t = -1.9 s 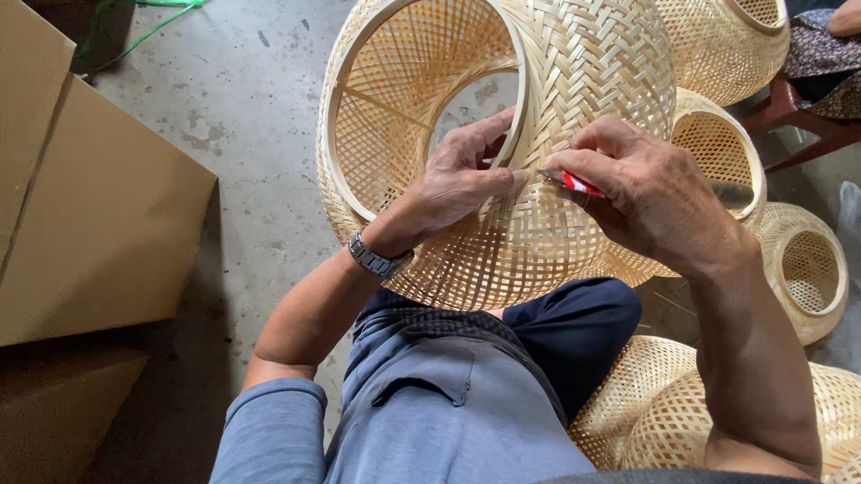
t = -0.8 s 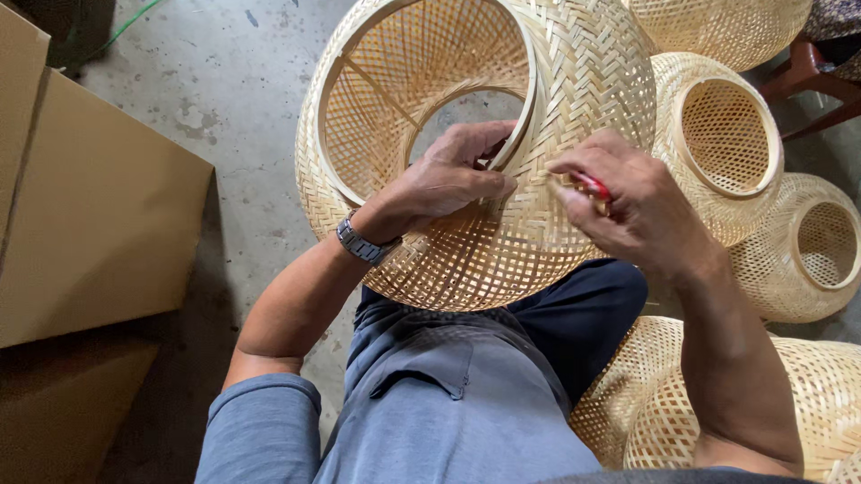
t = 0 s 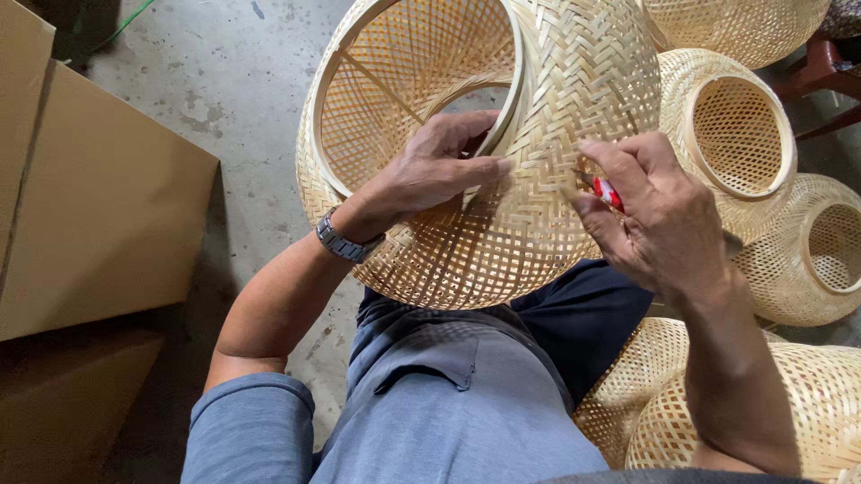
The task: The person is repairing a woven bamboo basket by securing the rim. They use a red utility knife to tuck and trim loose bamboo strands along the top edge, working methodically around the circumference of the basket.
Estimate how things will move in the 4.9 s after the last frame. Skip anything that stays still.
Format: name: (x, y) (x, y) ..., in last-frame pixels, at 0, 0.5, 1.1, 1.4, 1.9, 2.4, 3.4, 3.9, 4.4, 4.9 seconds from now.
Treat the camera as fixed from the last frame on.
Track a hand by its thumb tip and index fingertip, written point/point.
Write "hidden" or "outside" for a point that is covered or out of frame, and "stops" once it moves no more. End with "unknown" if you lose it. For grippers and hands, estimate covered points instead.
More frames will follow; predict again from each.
woven bamboo basket: (478, 134) (490, 101) (479, 82) (469, 78) (465, 79) (460, 77) (453, 76) (457, 76) (474, 93) (500, 150)
red utility knife with long dark handle: (608, 194) (643, 195) (616, 187) (600, 183) (572, 163) (562, 170) (545, 162) (563, 175) (583, 188) (602, 201)
left hand: (506, 169)/(517, 139) (512, 133)/(518, 113) (505, 111)/(529, 79) (501, 100)/(528, 75) (497, 105)/(524, 81) (495, 105)/(523, 80) (493, 103)/(519, 76) (516, 126)/(525, 82) (514, 126)/(533, 89) (519, 174)/(535, 164)
right hand: (571, 197)/(586, 146) (614, 182)/(656, 140) (683, 166)/(683, 124) (576, 187)/(608, 125) (546, 180)/(580, 93) (535, 187)/(571, 96) (531, 176)/(541, 110) (552, 158)/(546, 121) (562, 166)/(551, 132) (580, 232)/(541, 162)

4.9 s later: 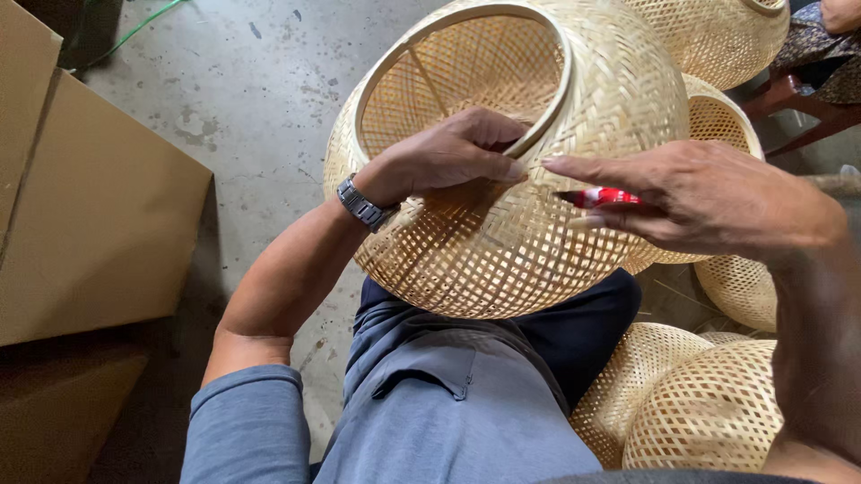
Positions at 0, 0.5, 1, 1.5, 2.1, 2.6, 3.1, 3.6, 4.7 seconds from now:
woven bamboo basket: (506, 151) (505, 177) (501, 176) (499, 173) (496, 139) (483, 119) (473, 114) (494, 83) (471, 69)
red utility knife with long dark handle: (605, 199) (591, 218) (591, 217) (619, 222) (622, 202) (778, 114) (607, 213) (607, 213) (559, 236)
left hand: (524, 173)/(539, 165) (528, 198)/(540, 202) (521, 198)/(532, 199) (514, 190)/(523, 189) (511, 124)/(506, 133) (514, 125)/(507, 136) (531, 143)/(504, 138) (498, 119)/(502, 118) (506, 84)/(530, 91)
right hand: (584, 228)/(546, 162) (558, 253)/(529, 217) (563, 261)/(531, 235) (566, 256)/(526, 227) (540, 180)/(525, 154) (746, 107)/(743, 116) (607, 201)/(594, 204) (581, 213)/(613, 171) (528, 227)/(542, 217)

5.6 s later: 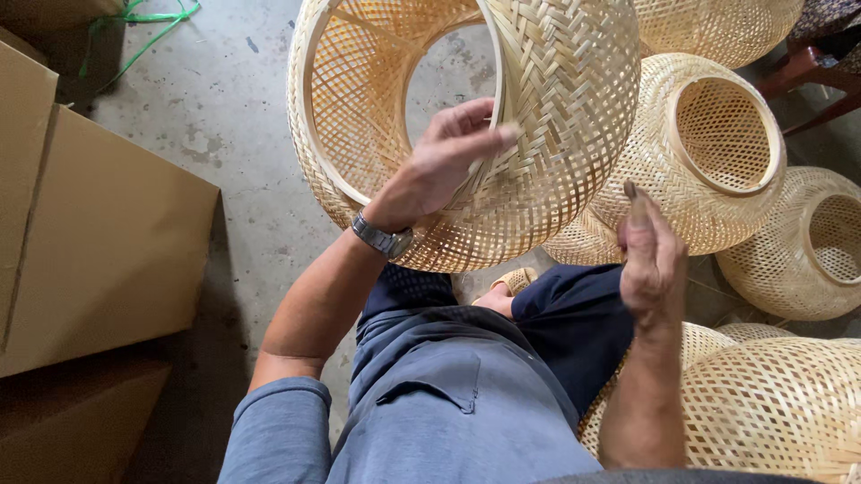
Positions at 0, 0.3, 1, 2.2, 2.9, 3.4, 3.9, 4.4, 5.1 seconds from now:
woven bamboo basket: (464, 97) (471, 99) (469, 103) (470, 105) (468, 99) (472, 105) (474, 119) (476, 85) (465, 101)
red utility knife with long dark handle: (635, 222) (594, 189) (572, 178) (564, 174) (576, 175) (641, 188) (635, 219) (610, 221) (624, 204)
left hand: (509, 136)/(524, 115) (520, 168)/(520, 112) (515, 178)/(514, 121) (507, 176)/(515, 124) (508, 152)/(504, 129) (495, 151)/(496, 116) (489, 108)/(517, 85) (508, 139)/(521, 86) (511, 165)/(522, 142)
right hand: (639, 212)/(629, 182) (577, 200)/(599, 182) (562, 187)/(598, 180) (556, 182)/(590, 182) (560, 184)/(583, 175) (609, 191)/(627, 139) (598, 220)/(621, 168) (566, 219)/(616, 164) (603, 211)/(634, 152)

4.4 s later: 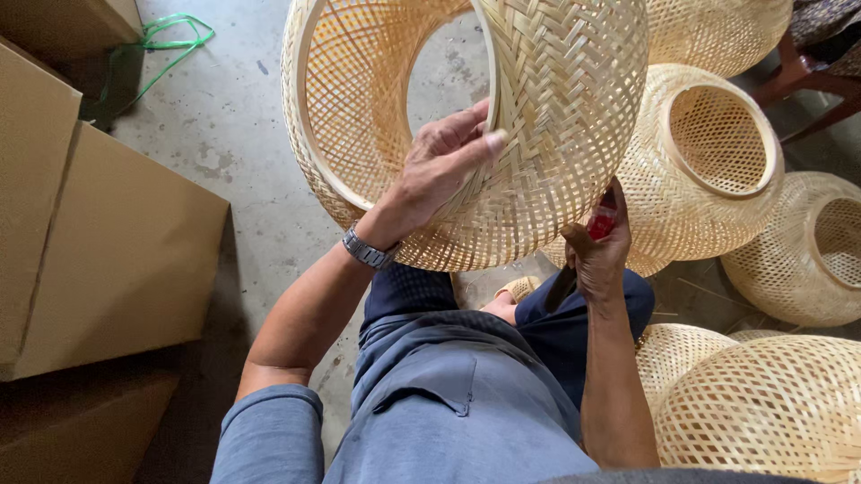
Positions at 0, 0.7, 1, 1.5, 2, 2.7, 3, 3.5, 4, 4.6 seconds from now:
woven bamboo basket: (465, 91) (456, 108) (463, 110) (461, 112) (466, 123) (467, 124) (467, 128) (467, 131) (461, 125) (458, 118)
red utility knife with long dark handle: (601, 222) (616, 205) (610, 221) (601, 180) (565, 187) (553, 185) (555, 190) (546, 192) (546, 185) (554, 186)
left hand: (497, 142)/(509, 92) (501, 168)/(512, 146) (508, 160)/(501, 141) (513, 174)/(505, 138) (513, 194)/(502, 156) (506, 192)/(498, 161) (509, 197)/(505, 161) (506, 198)/(503, 166) (506, 189)/(504, 150) (500, 177)/(503, 133)
right hand: (558, 221)/(606, 166) (594, 211)/(624, 155) (575, 228)/(613, 163) (599, 192)/(599, 173) (574, 204)/(574, 178) (565, 190)/(563, 170) (573, 203)/(566, 178) (571, 197)/(561, 176) (571, 189)/(568, 178) (556, 193)/(550, 163)

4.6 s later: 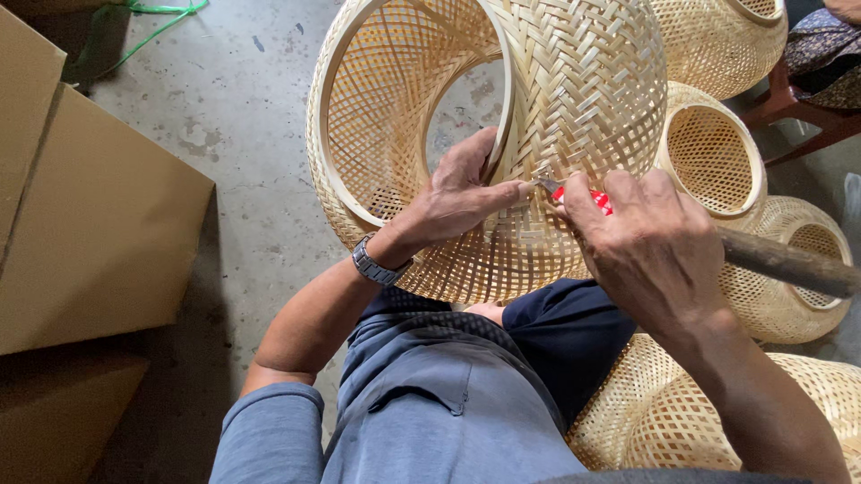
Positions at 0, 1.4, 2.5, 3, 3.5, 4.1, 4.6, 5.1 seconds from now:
woven bamboo basket: (486, 124) (478, 119) (462, 115) (465, 113) (463, 111) (467, 111) (472, 114) (487, 130)
red utility knife with long dark handle: (581, 200) (569, 202) (560, 194) (567, 196) (573, 198) (562, 197) stops
left hand: (525, 187)/(528, 142) (527, 179)/(520, 155) (534, 184)/(521, 152) (534, 183)/(526, 149) (530, 181)/(522, 147) (532, 183)/(525, 150) (531, 182)/(524, 155) (530, 177)/(515, 165)
right hand: (582, 208)/(578, 177) (557, 224)/(572, 156) (553, 214)/(557, 140) (567, 196)/(562, 142) (561, 219)/(567, 139) (556, 214)/(549, 149) (564, 205)/(550, 163) (570, 222)/(553, 175)

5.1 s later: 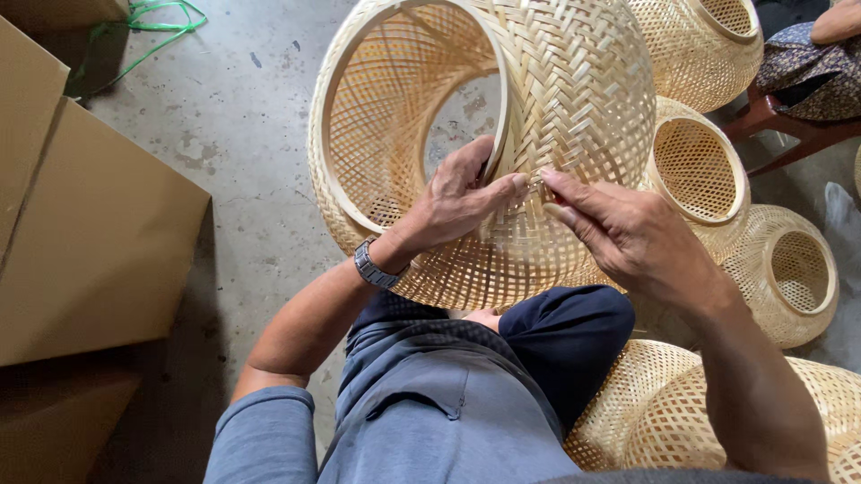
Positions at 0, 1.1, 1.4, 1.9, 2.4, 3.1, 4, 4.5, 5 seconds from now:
woven bamboo basket: (482, 134) (496, 172) (490, 166) (467, 116) (444, 109) (441, 109) (469, 119) (473, 130) (478, 135)
red utility knife with long dark handle: (558, 198) (559, 246) (600, 231) (668, 206) (559, 201) (544, 192) (587, 194) (564, 202) (566, 209)
left hand: (524, 180)/(509, 169) (511, 224)/(494, 210) (515, 209)/(497, 199) (514, 185)/(516, 164) (511, 177)/(516, 133) (509, 179)/(515, 137) (511, 183)/(522, 148) (509, 195)/(520, 168) (507, 195)/(518, 169)
right hand: (562, 223)/(546, 178) (554, 269)/(520, 236) (588, 177)/(566, 157) (646, 193)/(682, 158) (540, 215)/(575, 136) (529, 206)/(540, 137) (572, 213)/(571, 146) (552, 230)/(523, 170) (543, 232)/(518, 189)

